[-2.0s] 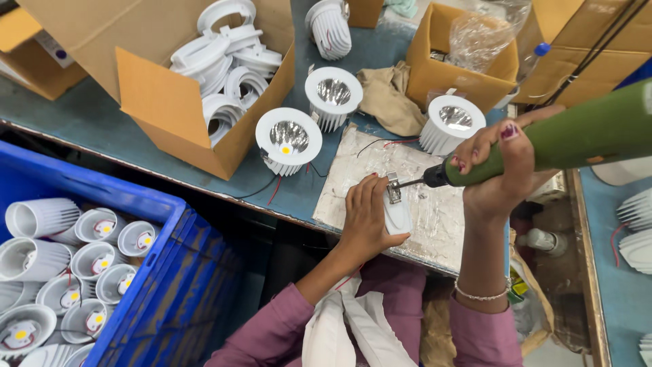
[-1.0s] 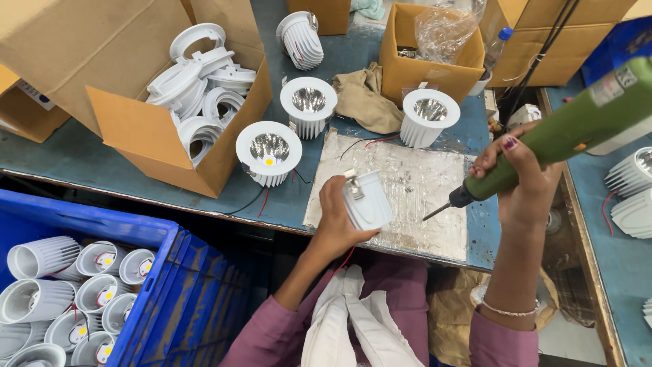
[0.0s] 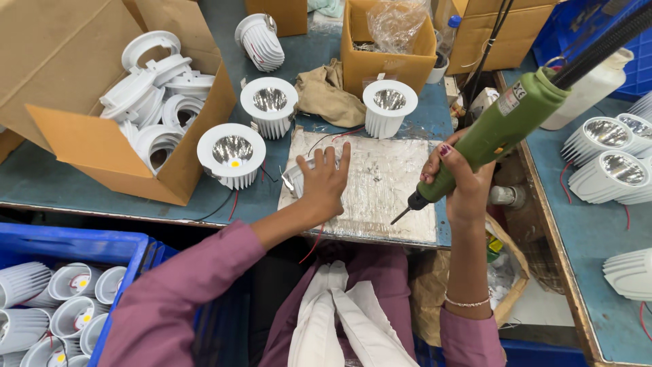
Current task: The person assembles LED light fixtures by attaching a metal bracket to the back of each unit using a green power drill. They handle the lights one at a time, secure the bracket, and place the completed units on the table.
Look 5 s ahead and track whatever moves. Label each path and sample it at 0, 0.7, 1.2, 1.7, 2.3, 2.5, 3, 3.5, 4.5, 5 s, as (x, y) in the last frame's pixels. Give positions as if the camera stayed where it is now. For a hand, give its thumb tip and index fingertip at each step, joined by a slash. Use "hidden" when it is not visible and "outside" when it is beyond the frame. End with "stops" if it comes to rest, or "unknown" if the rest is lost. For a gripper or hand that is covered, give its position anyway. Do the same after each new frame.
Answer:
green electric screwdriver: (489, 138) (528, 116) (483, 111) (460, 108) (433, 74) (431, 77) (424, 106) (430, 85) (487, 72) (473, 89)
white LED downlight with brackets: (304, 178) (340, 194) (336, 197) (335, 198) (340, 193) (341, 194) (338, 193) (341, 195) (343, 197) (359, 205)
left hand: (335, 205)/(343, 146) (350, 227)/(324, 165) (347, 193)/(332, 160) (346, 193)/(331, 158) (355, 230)/(321, 160) (352, 224)/(323, 164) (351, 220)/(324, 164) (352, 222)/(325, 168) (354, 224)/(322, 173) (374, 243)/(365, 204)
right hand: (446, 150)/(450, 146) (484, 118)/(478, 121) (434, 116)/(432, 116) (410, 114)/(413, 115) (369, 97)/(379, 92) (363, 96)/(373, 99) (377, 103)/(420, 79) (366, 101)/(378, 103) (429, 84)/(435, 91) (352, 241)/(376, 196)

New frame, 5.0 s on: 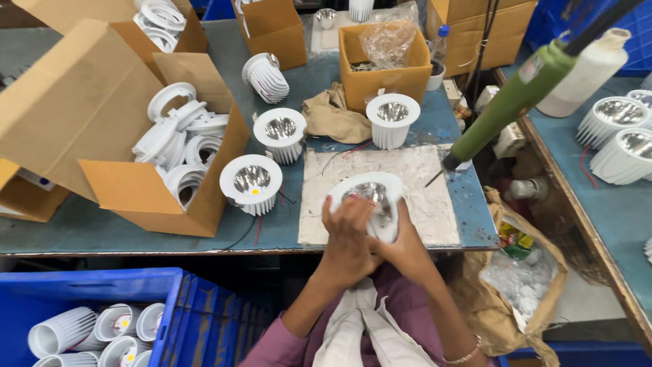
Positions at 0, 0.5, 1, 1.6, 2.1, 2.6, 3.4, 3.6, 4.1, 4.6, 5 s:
white LED downlight with brackets: (369, 207) (416, 233) (417, 237) (395, 232) (373, 230) (373, 232) (377, 233) (375, 231) (371, 230) (367, 227) (370, 234)
left hand: (388, 242)/(372, 203) (380, 226)/(371, 195) (383, 229)/(376, 204) (382, 247)/(357, 201) (371, 242)/(366, 215) (371, 242)/(365, 215) (378, 239)/(356, 200) (376, 236)/(358, 205) (366, 220)/(357, 197) (361, 215)/(355, 193) (352, 210)/(358, 198)
right hand: (366, 242)/(385, 197) (446, 253)/(418, 223) (451, 255)/(416, 221) (406, 252)/(411, 227) (385, 225)/(400, 223) (386, 231)/(401, 225) (405, 205)/(370, 200) (402, 205)/(368, 202) (398, 207)/(358, 216) stops

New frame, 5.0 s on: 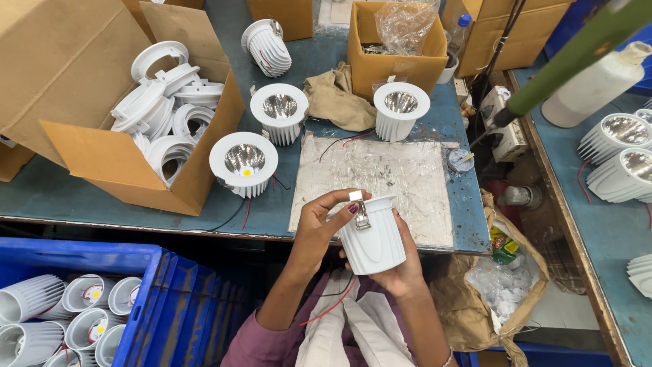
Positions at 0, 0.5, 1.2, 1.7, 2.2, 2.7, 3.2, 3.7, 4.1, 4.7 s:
white LED downlight with brackets: (371, 234) (377, 239) (395, 267) (455, 350) (498, 352) (507, 347) (537, 364) outside outside outside
left hand: (355, 209)/(363, 196) (353, 214)/(366, 201) (417, 311)/(420, 272) (421, 334)/(456, 313) (395, 309)/(402, 284) (327, 296)/(322, 285) (288, 248)/(280, 241) (287, 251)/(278, 237) (283, 254)/(281, 250) (393, 330)/(413, 284)
right hand: (399, 212)/(355, 214) (410, 223)/(371, 216) (412, 319)/(439, 249) outside/(467, 307) outside/(504, 318) (517, 364)/(523, 323) outside/(560, 343) outside outside outside

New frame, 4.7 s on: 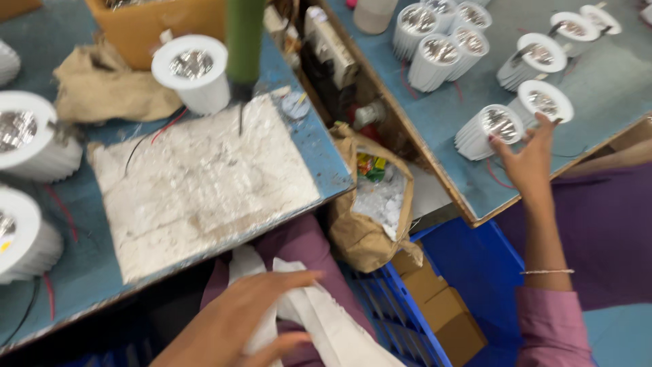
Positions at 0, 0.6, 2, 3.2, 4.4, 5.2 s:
white ribbed LED light housing: (488, 133) (388, 142) (188, 203) (196, 204) (209, 237) (208, 234)
white plastic trim ring: hidden hidden outside (188, 196) (192, 207) (188, 206)
left hand: (298, 347)/(302, 285) (372, 349)/(370, 325) outside (216, 231)/(125, 191) (232, 281)/(165, 210) (202, 264)/(170, 218)
right hand: (500, 143)/(543, 117) (378, 171)/(415, 129) (274, 226)/(283, 184) (224, 218)/(198, 190) (213, 227)/(201, 192) (206, 247)/(223, 167)

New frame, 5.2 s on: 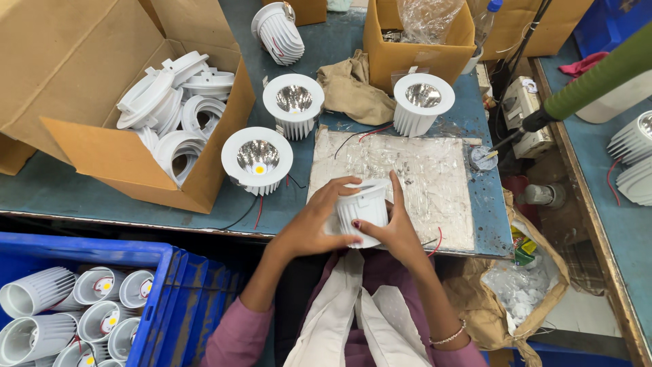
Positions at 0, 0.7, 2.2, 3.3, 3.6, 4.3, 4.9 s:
white ribbed LED light housing: (363, 216) (368, 233) (375, 232) (320, 209) (323, 207) (346, 193) (347, 198)
white plastic trim ring: (363, 188) (365, 201) (374, 201) (352, 183) (352, 183) (341, 167) (343, 170)
left hand: (359, 235)/(354, 190) (359, 207)/(378, 190) (373, 237)/(382, 193) (319, 234)/(337, 173) (311, 231)/(332, 177) (352, 225)/(328, 165) (353, 228)/(333, 166)
right hand: (356, 225)/(393, 171) (357, 240)/(400, 169) (366, 245)/(398, 171) (310, 273)/(401, 193) (294, 261)/(391, 205) (420, 208)/(418, 184) (321, 128)/(321, 122)

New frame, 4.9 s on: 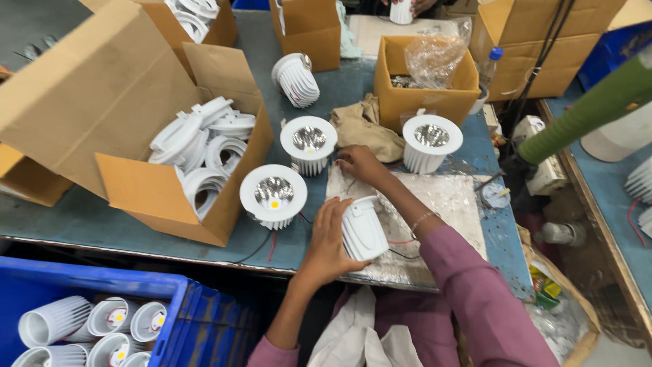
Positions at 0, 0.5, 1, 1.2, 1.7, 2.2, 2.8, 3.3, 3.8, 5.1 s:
metal spring bracket: hidden hidden (394, 206) (391, 217) (366, 216) (366, 216) (360, 216) (361, 215) stops
left hand: (367, 261)/(348, 200) (371, 256)/(344, 201) (378, 262)/(350, 208) (378, 263)/(350, 209) (382, 265)/(349, 210) (377, 266)/(348, 209) (376, 263)/(348, 211) (350, 212)/(356, 213) (359, 211)/(359, 214) (360, 209)/(361, 213)
right hand: (338, 163)/(338, 157) (335, 146)/(337, 146) (404, 205)/(408, 192) (402, 226)/(401, 212) (368, 236)/(376, 218) (376, 226)/(377, 217) (360, 231)/(368, 215) (363, 231)/(369, 214) (362, 233)/(368, 218) (388, 226)/(386, 216)

